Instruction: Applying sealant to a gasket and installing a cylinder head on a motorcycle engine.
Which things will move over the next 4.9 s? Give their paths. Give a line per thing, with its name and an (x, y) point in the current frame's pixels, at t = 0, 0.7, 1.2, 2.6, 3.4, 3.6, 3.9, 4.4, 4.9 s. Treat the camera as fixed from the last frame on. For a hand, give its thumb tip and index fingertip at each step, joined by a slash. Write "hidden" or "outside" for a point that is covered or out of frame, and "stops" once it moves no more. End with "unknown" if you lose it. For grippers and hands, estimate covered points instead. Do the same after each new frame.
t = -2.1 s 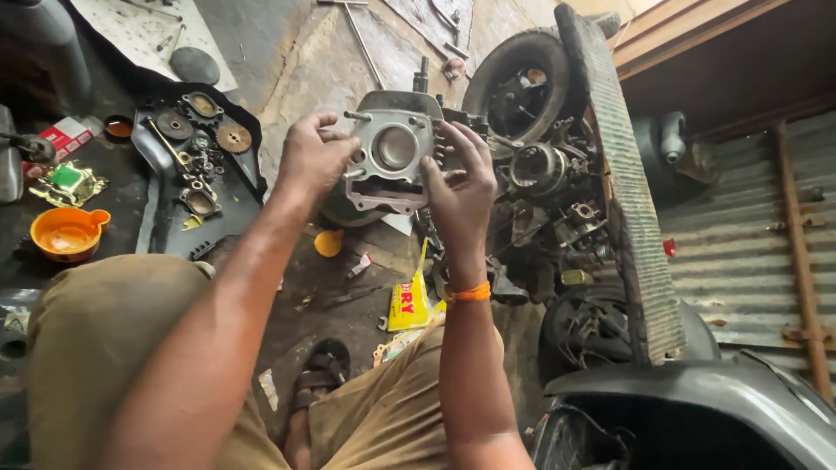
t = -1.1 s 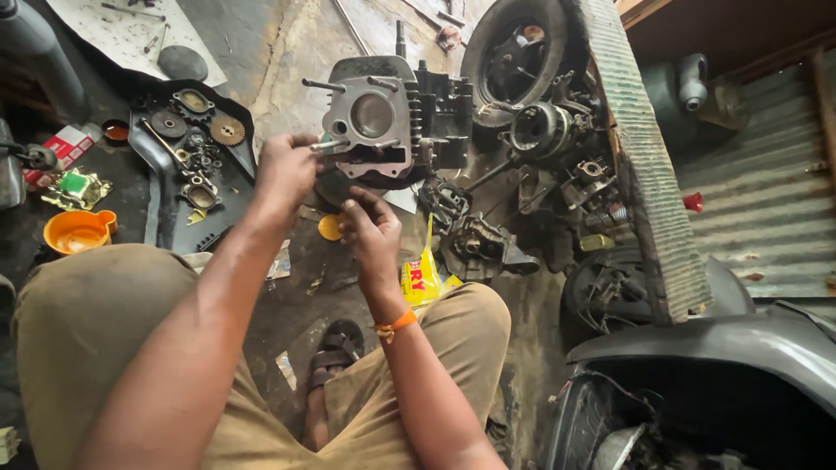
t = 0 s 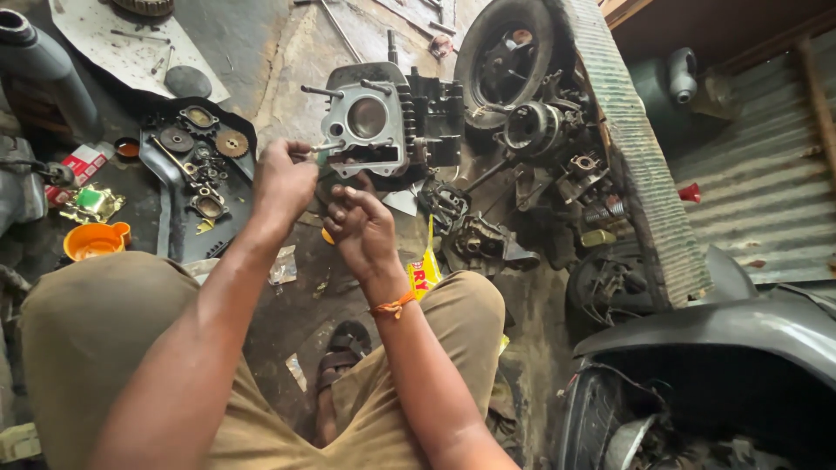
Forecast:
left hand: (310, 166)/(305, 152) (353, 177)/(350, 123) (346, 175)/(350, 141) (330, 146)/(335, 142) (313, 152)/(303, 139) (305, 164)/(315, 157) (304, 175)/(302, 168) (318, 191)/(315, 180) (308, 168)/(283, 170)
right hand: (354, 192)/(356, 170) (362, 201)/(359, 207) (360, 198)/(353, 196) (350, 207)/(340, 202) (395, 121)/(384, 88) (380, 104)/(377, 74) (388, 95)/(385, 74) (401, 91)/(399, 80) (403, 111)/(401, 93)

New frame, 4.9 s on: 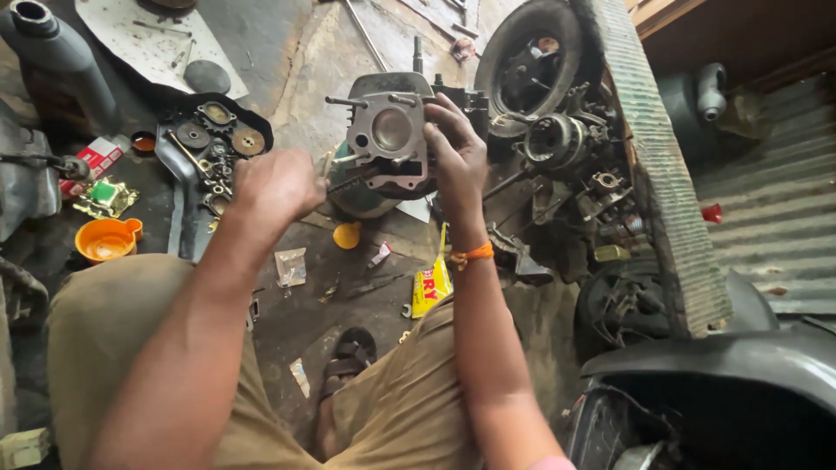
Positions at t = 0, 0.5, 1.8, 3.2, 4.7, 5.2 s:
left hand: (323, 182)/(298, 182) (337, 135)/(339, 134) (340, 139)/(333, 154) (346, 152)/(344, 144) (357, 147)/(342, 148) (359, 150)/(344, 150)
right hand: (426, 130)/(425, 110) (419, 126)/(424, 127) (419, 119)/(428, 135) (416, 155)/(433, 127) (368, 163)/(419, 123) (391, 158)/(455, 112)

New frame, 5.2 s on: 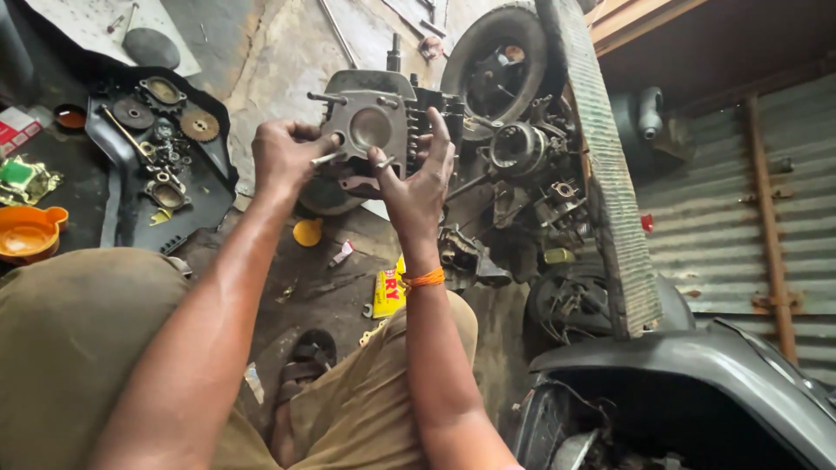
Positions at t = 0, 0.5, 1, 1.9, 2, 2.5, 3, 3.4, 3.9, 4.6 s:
grey finned cylinder block: (370, 134) (365, 135) (361, 139) (367, 144) (366, 147) (361, 146) (369, 127) (366, 126) (371, 135) (382, 108)
left hand: (336, 139)/(320, 138) (330, 141)/(320, 141) (326, 141)/(314, 140) (377, 113)/(384, 86) (379, 111)/(383, 90) (353, 112)/(355, 92) (323, 133)/(321, 119) (315, 155)/(312, 141) (302, 187)/(297, 158) (331, 226)/(303, 175)
right hand: (375, 151)/(442, 110) (392, 117)/(409, 100) (395, 112)/(413, 98) (399, 119)/(410, 106) (399, 119)/(412, 107) (397, 158)/(409, 119) (396, 186)/(426, 152) (388, 181)/(425, 155) (386, 186)/(427, 158) (422, 201)/(444, 167)

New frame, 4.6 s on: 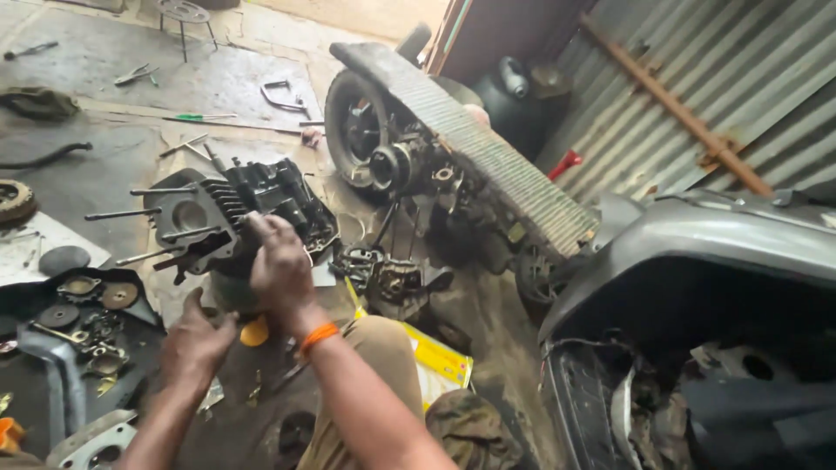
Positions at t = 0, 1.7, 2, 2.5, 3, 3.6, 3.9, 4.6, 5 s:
grey finned cylinder block: (200, 222) (200, 222) (200, 222) (200, 222) (200, 222) (179, 206) (180, 207) (160, 203) (172, 203)
left hand: (233, 311)/(191, 286) (206, 173)/(217, 170) (177, 210)/(185, 200) unknown
right hand: (263, 246)/(251, 211) (258, 345)/(255, 313) (267, 356)/(264, 323) (249, 354)/(249, 321) (255, 339)/(257, 312) (216, 202)/(228, 185) (219, 211)/(235, 191) (229, 232)/(227, 195) (253, 246)/(238, 216)

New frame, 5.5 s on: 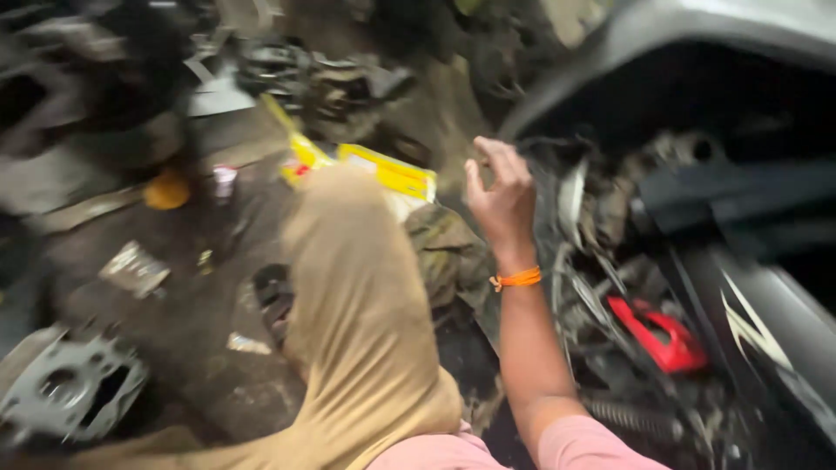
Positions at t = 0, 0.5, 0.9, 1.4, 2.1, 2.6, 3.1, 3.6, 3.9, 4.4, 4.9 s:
dirty camouflage rag: (451, 255) (445, 267) (452, 254) (453, 247) (478, 253) (479, 255) (217, 118) (181, 271) (142, 249) (94, 251) (216, 284)
right hand: (475, 165)/(482, 144) (393, 296)/(404, 262) (447, 257)/(450, 258) (469, 257)/(467, 240) (485, 255)/(495, 225) (499, 231)/(496, 224) (361, 128)/(370, 89) (275, 176)/(266, 166) (338, 142)/(333, 134) (349, 106)/(339, 99) (354, 145)/(344, 133)

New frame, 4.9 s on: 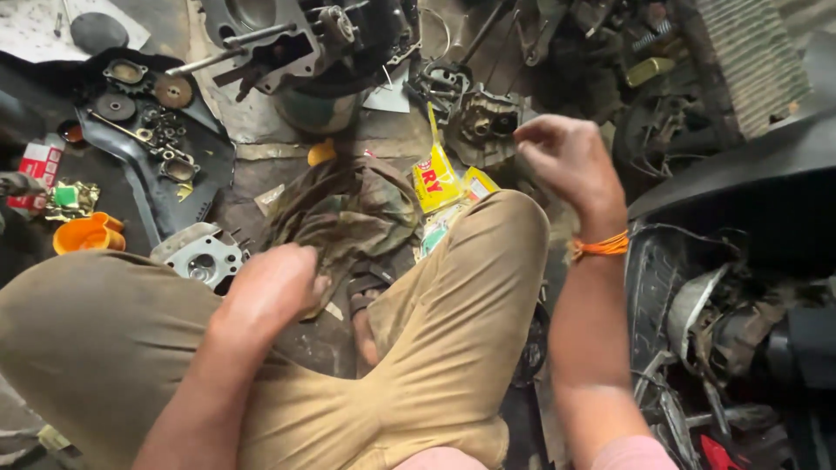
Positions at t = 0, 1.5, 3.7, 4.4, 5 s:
dirty camouflage rag: (342, 222) (374, 165) hidden hidden hidden
left hand: (320, 279)/(299, 277) (324, 236)/(305, 216) unknown

